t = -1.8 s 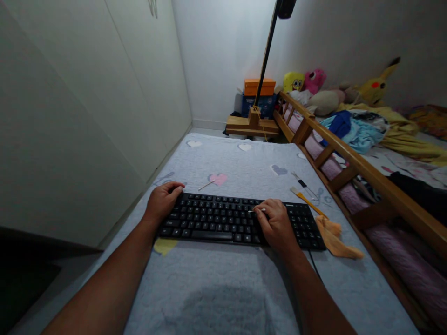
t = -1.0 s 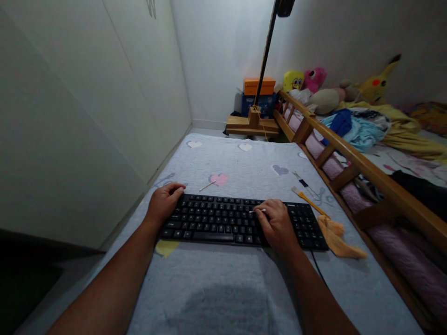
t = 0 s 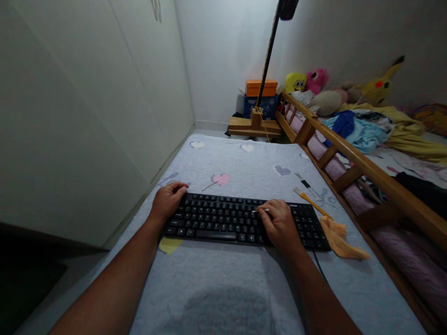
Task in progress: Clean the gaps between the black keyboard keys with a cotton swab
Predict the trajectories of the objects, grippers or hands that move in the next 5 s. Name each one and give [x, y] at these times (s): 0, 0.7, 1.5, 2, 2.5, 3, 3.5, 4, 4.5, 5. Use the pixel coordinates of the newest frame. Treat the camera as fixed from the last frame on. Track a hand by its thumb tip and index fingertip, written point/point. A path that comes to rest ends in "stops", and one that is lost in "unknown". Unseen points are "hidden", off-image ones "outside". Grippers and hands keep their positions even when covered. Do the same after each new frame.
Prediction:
white cotton swab: [261, 210] [260, 211] [263, 213] [263, 216] [259, 216] [257, 213] [256, 211] [254, 211] [250, 207] [250, 212]
right hand: [261, 209]/[257, 214] [261, 209]/[257, 214] [264, 211]/[260, 217] [262, 213]/[260, 220] [259, 214]/[255, 220] [257, 211]/[252, 216] [257, 210]/[251, 214] [254, 209]/[250, 213] [249, 206]/[246, 211] [250, 209]/[246, 214]

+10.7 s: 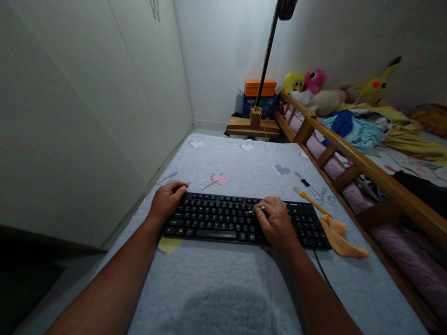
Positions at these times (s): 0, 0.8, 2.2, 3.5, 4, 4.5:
white cotton swab: [256, 210] [256, 213] [251, 209] [245, 208] stops
right hand: [257, 208]/[253, 214] [256, 210]/[254, 218] [251, 209]/[246, 212] [244, 206]/[241, 211] stops

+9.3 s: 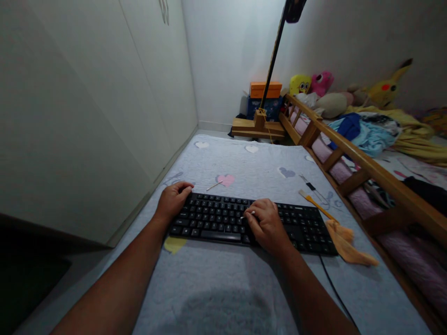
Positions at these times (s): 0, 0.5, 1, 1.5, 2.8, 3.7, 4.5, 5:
white cotton swab: [248, 215] [247, 211] [244, 210] [244, 210] [241, 215] [240, 209] [237, 208] [234, 208]
right hand: [247, 213]/[244, 219] [248, 211]/[243, 214] [243, 210]/[238, 214] [244, 209]/[240, 213] [242, 214]/[238, 219] [239, 208]/[235, 213] [236, 207]/[232, 211] [234, 208]/[230, 211]

